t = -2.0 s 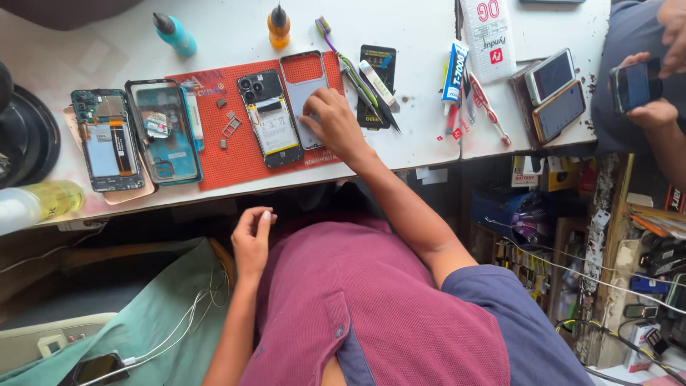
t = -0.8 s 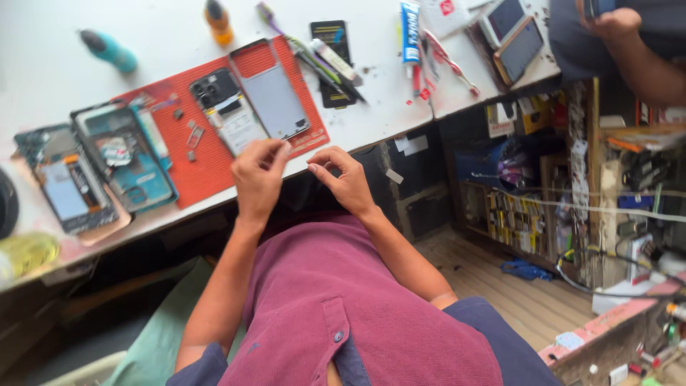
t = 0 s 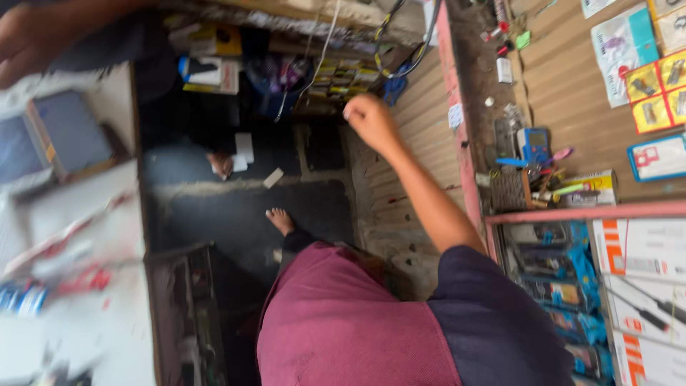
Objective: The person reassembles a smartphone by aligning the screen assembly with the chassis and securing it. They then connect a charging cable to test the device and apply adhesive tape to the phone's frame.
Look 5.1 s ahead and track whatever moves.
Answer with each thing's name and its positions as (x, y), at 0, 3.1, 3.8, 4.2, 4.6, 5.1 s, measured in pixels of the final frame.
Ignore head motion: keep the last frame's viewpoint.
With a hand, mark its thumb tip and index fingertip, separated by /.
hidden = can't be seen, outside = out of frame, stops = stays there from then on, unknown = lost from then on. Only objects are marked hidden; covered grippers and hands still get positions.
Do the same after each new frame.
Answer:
white tape roll: hidden hidden (281, 244) (201, 363) outside outside
left hand: (129, 307)/(127, 308) (268, 227)/(264, 228) (292, 269)/(272, 221) (216, 374)/(185, 357) outside/(152, 382) outside
right hand: (349, 112)/(349, 113) outside (288, 266)/(284, 238) (228, 350)/(214, 358) outside outside

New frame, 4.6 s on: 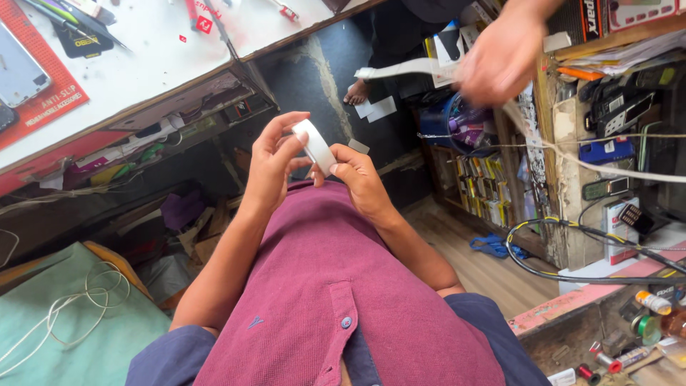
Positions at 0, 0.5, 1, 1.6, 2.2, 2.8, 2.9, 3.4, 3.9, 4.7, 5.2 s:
white tape roll: (314, 148) (302, 164) (270, 196) (209, 198) (154, 158) (162, 155) (159, 153) (163, 163) (171, 165) (181, 154) (193, 113)
left hand: (301, 135)/(305, 117) (312, 160)/(298, 135) (252, 172)/(262, 163) (167, 214)/(193, 213) (106, 163)/(118, 126) (113, 140)/(153, 131) (121, 145)/(133, 121) (158, 172)/(136, 138) (165, 166)/(160, 138) (175, 153)/(172, 125) (179, 138)/(167, 120)
right hand: (336, 167)/(318, 167) (322, 180)/(306, 183) (295, 202)/(283, 209) (254, 184)/(253, 205) (196, 163)/(186, 172) (192, 170)/(185, 175) (197, 169)/(187, 174) (199, 164)/(190, 176) (208, 171)/(184, 173) (211, 167)/(187, 163) (204, 139)/(206, 124)

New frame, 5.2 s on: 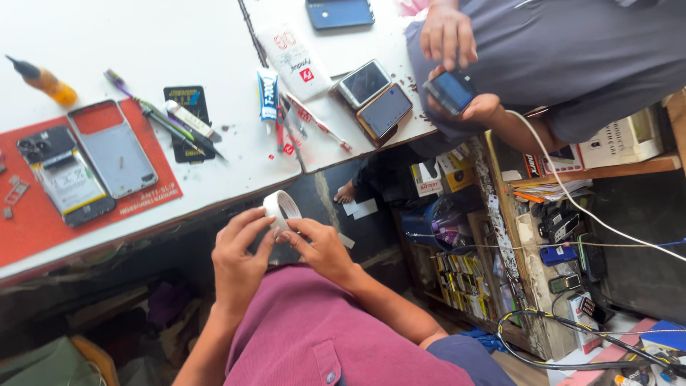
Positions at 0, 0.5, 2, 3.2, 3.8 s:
white tape roll: (283, 213) (285, 206) (301, 215) (281, 299) outside
left hand: (274, 232)/(269, 218) (275, 220)/(271, 218) (292, 228)/(284, 224) (272, 294)/(270, 290) outside/(241, 382)
right hand: (285, 233)/(283, 222) (285, 230)/(284, 216) (300, 236)/(299, 224) (284, 305)/(281, 299) (271, 294)/(271, 298)

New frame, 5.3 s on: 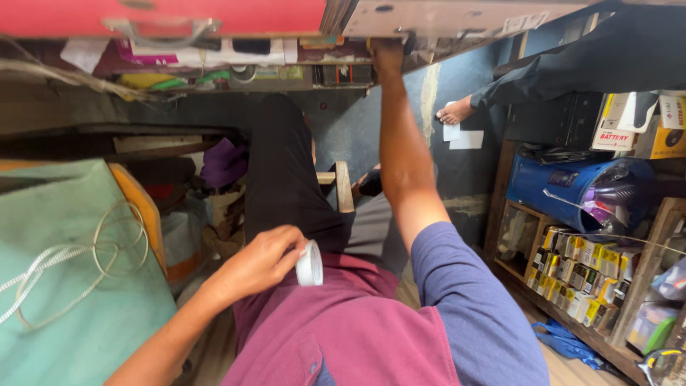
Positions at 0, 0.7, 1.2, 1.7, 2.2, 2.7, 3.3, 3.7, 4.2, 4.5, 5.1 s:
white tape roll: (309, 264) (306, 250) (307, 252) (308, 253) (307, 253) (306, 250) (306, 248) (308, 245) (304, 250) (305, 255) (323, 228)
yellow-handled scissors: hidden (378, 255) (364, 251) (355, 247) (352, 245) (365, 242) (376, 249) (371, 255) (356, 251) (348, 249) (374, 85)
left hand: (302, 250)/(301, 246) (302, 237)/(295, 236) (303, 240)/(299, 238) (307, 242)/(302, 240) (306, 240)/(300, 239) (298, 229)/(296, 214) (303, 245)/(305, 219) (294, 237)/(316, 222) (303, 237)/(313, 224) (303, 240)/(312, 226) (322, 245)/(325, 183)
right hand: (366, 20)/(367, 21) (399, 271)/(408, 251) (386, 272)/(399, 247) (378, 264)/(385, 240) (375, 262)/(381, 240) (386, 265)/(398, 242) (394, 276)/(405, 257) (388, 280)/(401, 261) (375, 272)/(385, 249) (365, 261)/(372, 244) (374, 90)/(374, 90)

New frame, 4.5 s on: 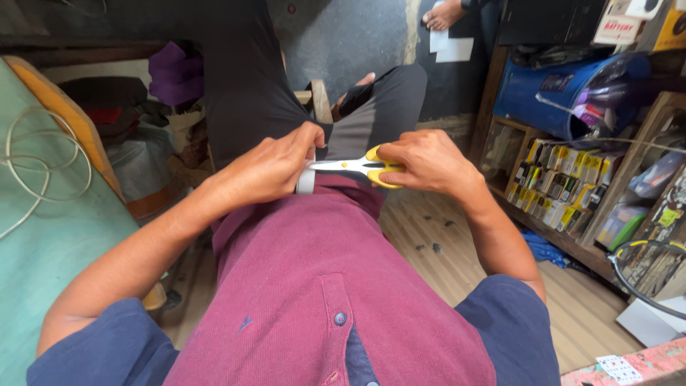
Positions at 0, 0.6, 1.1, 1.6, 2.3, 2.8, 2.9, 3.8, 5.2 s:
white tape roll: (307, 177) (323, 147) (313, 46) outside hidden hidden hidden hidden hidden
yellow-handled scissors: (356, 165) outside hidden hidden hidden hidden hidden hidden hidden
left hand: (306, 159)/(314, 142) (327, 164)/(322, 87) (331, 13)/outside unknown
right hand: (377, 177)/(382, 158) outside outside unknown

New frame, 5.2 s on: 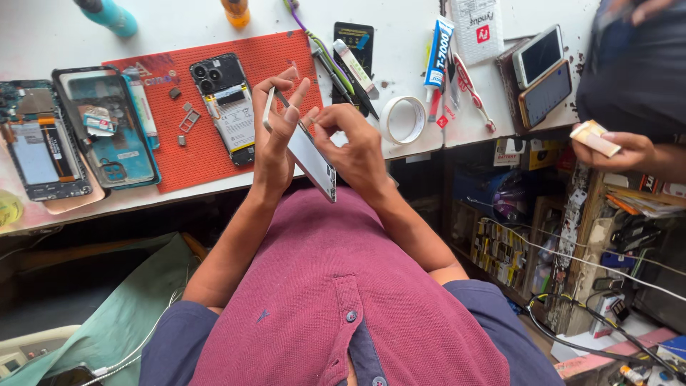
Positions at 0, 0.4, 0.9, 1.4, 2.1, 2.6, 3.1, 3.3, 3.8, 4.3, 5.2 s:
grey phone back cover with frame: (302, 147) (318, 153) (321, 153) (325, 154) (325, 157) (317, 167) (312, 178) (310, 178) (311, 164) (316, 160) (320, 153)
left hand: (290, 112)/(284, 83) (306, 115)/(301, 87) (312, 114)/(302, 85) (317, 114)/(309, 87) (320, 118)/(315, 96) (298, 116)/(311, 102) (282, 126)/(315, 118) (283, 124)/(315, 117) (295, 149)/(312, 121) (322, 150)/(288, 109) (322, 133)/(282, 114)
right hand: (316, 128)/(322, 123) (312, 127)/(315, 119) (318, 124)/(316, 116) (321, 126)/(321, 119) (322, 124)/(326, 118) (343, 118)/(343, 111) (338, 112)/(331, 108) (336, 113)/(332, 112) (347, 142)/(343, 142) (345, 152)/(340, 152) (336, 169)/(336, 159)

